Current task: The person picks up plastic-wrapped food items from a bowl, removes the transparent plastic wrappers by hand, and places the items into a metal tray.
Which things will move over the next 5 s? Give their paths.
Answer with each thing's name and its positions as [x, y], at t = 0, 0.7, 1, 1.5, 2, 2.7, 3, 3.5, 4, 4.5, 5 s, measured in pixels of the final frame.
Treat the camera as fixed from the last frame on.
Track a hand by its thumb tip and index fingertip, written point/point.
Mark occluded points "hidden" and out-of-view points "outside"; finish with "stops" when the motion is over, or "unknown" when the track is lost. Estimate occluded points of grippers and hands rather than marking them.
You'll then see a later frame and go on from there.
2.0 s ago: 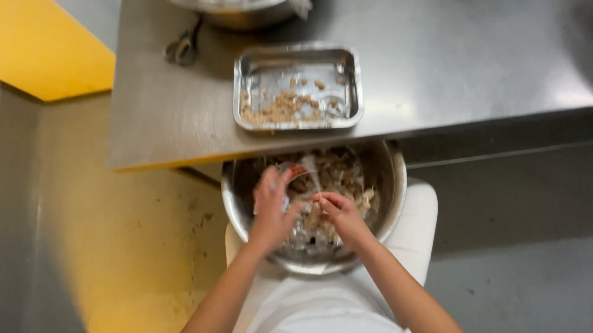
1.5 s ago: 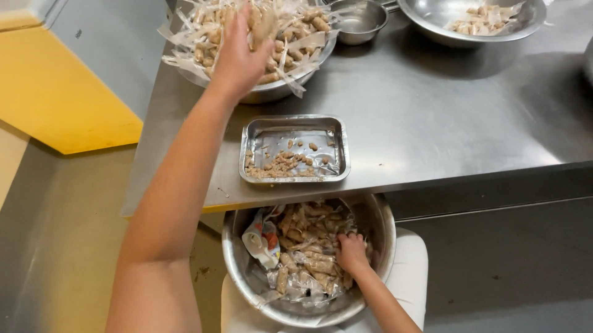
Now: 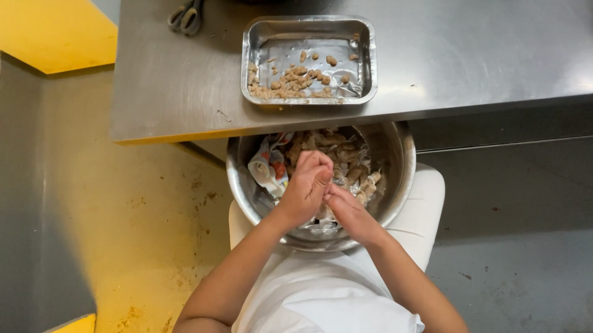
plastic-wrapped tan food roll: [324, 194] [339, 199] [324, 189] [335, 195] [329, 190] [339, 199] [364, 207] [322, 171] [330, 201] [328, 219] [328, 213]
left hand: [331, 171]/[323, 190] [222, 135]/[224, 119] [229, 129]/[238, 128] [327, 185]/[324, 188] [254, 120]/[265, 122] [335, 199]/[330, 195] [281, 105]/[276, 90] [330, 185]/[334, 196] [329, 190]/[328, 185] [327, 215]/[328, 209] [324, 205]/[326, 203]
right hand: [321, 196]/[315, 203] [340, 190]/[334, 198] [342, 179]/[335, 180] [344, 177]/[342, 178] [341, 180]/[338, 186] [341, 198]/[340, 204] [382, 196]/[377, 201] [343, 168]/[339, 167] [332, 191]/[333, 187] [329, 211]/[328, 204] [331, 209]/[323, 206]

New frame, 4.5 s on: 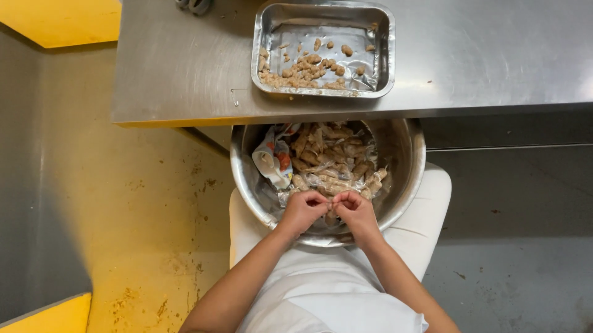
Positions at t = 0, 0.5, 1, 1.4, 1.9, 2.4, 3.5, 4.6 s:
white cloth with orange print: [272, 159] [272, 159] [294, 161] [308, 185] [293, 175] [271, 154] stops
plastic-wrapped tan food roll: [331, 214] [331, 207] [327, 206] [317, 201] [300, 199] [309, 14] hidden hidden
left hand: [330, 209]/[331, 203] [328, 199]/[331, 198] [311, 185]/[310, 175] [324, 193]/[316, 175] [287, 162]/[293, 160] [317, 35]/outside [333, 158]/[339, 177] [332, 181]/[345, 177]
right hand: [332, 205]/[331, 198] [334, 203]/[327, 200] [324, 187]/[320, 187] [317, 193]/[314, 193] [310, 184]/[307, 188] [360, 196]/[361, 190] [338, 180]/[329, 187] [348, 169]/[345, 168]

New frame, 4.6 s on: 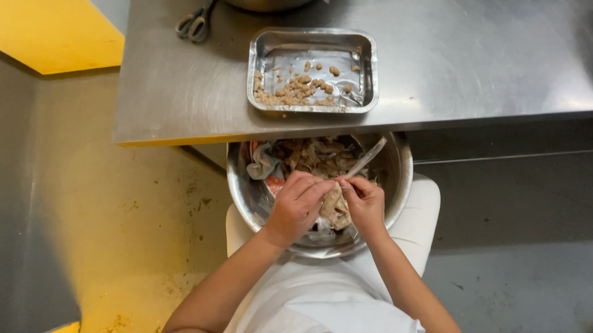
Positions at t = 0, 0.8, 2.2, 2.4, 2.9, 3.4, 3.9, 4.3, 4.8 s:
white cloth with orange print: [265, 166] [265, 166] [265, 166] [265, 166] [265, 166] [268, 166] [291, 179] [280, 166] [280, 166]
plastic-wrapped tan food roll: [331, 199] [332, 201] [331, 211] [333, 210] [324, 213] [323, 219] [290, 215] [304, 179] hidden
left hand: [325, 189]/[337, 185] [223, 97]/[222, 98] [327, 198]/[327, 196] [328, 208]/[325, 208] [321, 207]/[324, 203] [290, 193]/[288, 190] [286, 176]/[291, 178] [307, 191]/[317, 180] [338, 163]/[344, 153]
right hand: [340, 179]/[337, 178] [341, 186]/[334, 191] [331, 197]/[327, 195] [336, 201]/[334, 195] [329, 209]/[323, 203] [321, 201]/[315, 202] [300, 211]/[297, 214] [350, 174]/[347, 167] [335, 143]/[338, 139]

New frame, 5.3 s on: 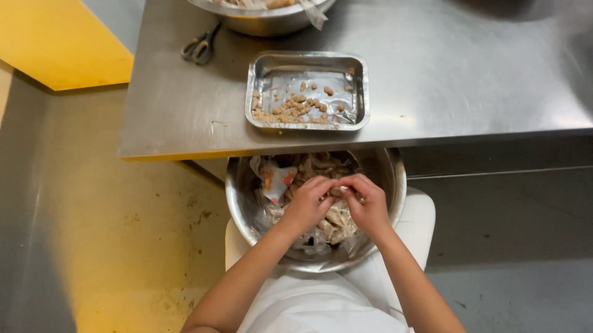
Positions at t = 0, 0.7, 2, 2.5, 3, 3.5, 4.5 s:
plastic-wrapped tan food roll: [336, 191] [334, 211] [322, 214] [325, 213] [326, 220] [319, 189] [323, 220]
left hand: [335, 199]/[342, 184] [336, 190]/[347, 205] [320, 212]/[315, 215] [325, 211]/[323, 215] [271, 158]/[273, 147] [316, 197]/[318, 207] [319, 215]/[318, 210]
right hand: [341, 188]/[336, 186] [340, 209]/[329, 214] [331, 200]/[327, 198] [332, 198]/[328, 195] [327, 205]/[323, 212] [331, 199]/[331, 199] [326, 212]/[328, 205]

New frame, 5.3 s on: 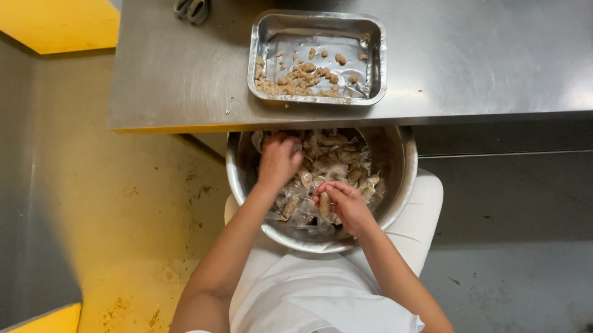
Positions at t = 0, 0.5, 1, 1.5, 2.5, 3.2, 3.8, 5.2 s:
white cloth with orange print: [276, 143] [314, 183] [284, 159] stops
plastic-wrapped tan food roll: [324, 205] [312, 209] [306, 185] hidden hidden hidden hidden hidden
plastic-wrapped tan food roll: hidden hidden hidden hidden [331, 207] [332, 187] [329, 194] [336, 196]
left hand: [298, 157]/[295, 148] [310, 189]/[312, 189] [317, 197]/[311, 167] [330, 106]/[340, 77] [303, 144]/[303, 151] [282, 151]/[296, 144] [239, 107]/[245, 99] [334, 185]/[334, 180]
right hand: [324, 186]/[317, 188] [311, 199]/[311, 202] [322, 165]/[314, 160] [344, 160]/[340, 158] [332, 197]/[328, 208] [348, 171]/[343, 172] [340, 182]/[335, 183] [338, 187]/[338, 181]

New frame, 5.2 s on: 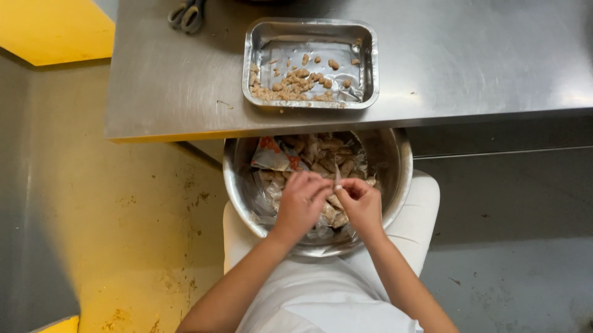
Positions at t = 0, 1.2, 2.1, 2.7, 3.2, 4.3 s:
white cloth with orange print: [274, 155] [274, 152] [302, 188] [286, 189] stops
plastic-wrapped tan food roll: [334, 199] [330, 212] [310, 205] hidden hidden hidden
plastic-wrapped tan food roll: hidden hidden hidden hidden [346, 191] [328, 208]
left hand: [331, 189]/[331, 183] [300, 173]/[297, 167] [260, 169]/[257, 163] [293, 41]/outside [330, 160]/[335, 167] [224, 116]/[220, 99]
right hand: [336, 190]/[336, 184] [329, 193]/[322, 192] [315, 198]/[311, 202] [344, 195]/[345, 176] [344, 197]/[344, 193] [329, 205]/[326, 212]

